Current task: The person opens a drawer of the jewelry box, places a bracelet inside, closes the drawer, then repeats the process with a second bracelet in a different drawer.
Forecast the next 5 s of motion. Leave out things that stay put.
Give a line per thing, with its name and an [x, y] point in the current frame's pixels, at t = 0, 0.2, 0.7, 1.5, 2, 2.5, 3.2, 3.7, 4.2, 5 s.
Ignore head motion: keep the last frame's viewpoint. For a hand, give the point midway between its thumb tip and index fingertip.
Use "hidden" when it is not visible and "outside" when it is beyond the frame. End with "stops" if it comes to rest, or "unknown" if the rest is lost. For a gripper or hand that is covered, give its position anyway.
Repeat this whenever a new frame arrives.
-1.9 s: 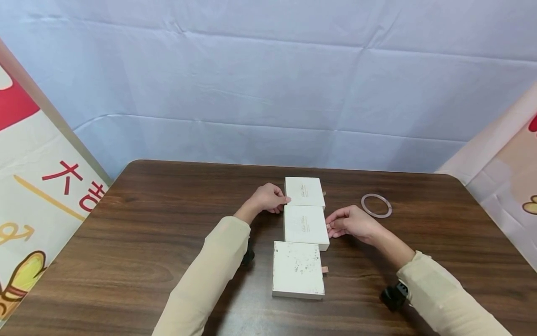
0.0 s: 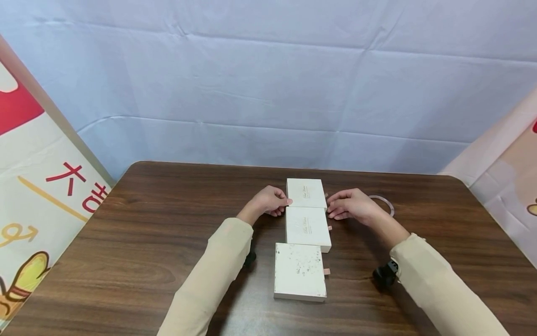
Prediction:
black-lined jewelry box drawer: hidden hidden hidden hidden [326, 196] [330, 196] [334, 197] stops
right hand: [335, 203] [334, 199] [333, 193] [332, 196] [337, 196] [345, 197] [353, 197] [353, 197] [354, 198] [359, 198]

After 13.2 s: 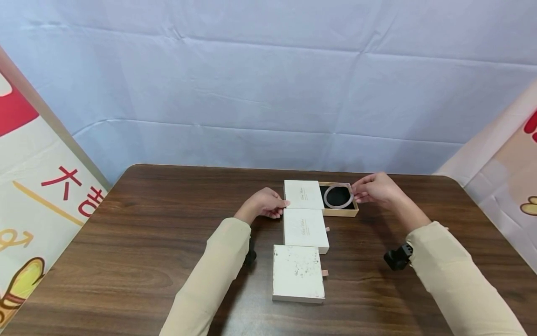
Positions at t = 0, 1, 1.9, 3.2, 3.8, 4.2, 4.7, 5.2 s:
black-lined jewelry box drawer: [338, 199] [338, 199] [338, 199] [337, 198] [336, 197] [332, 197] [328, 198] [323, 197]

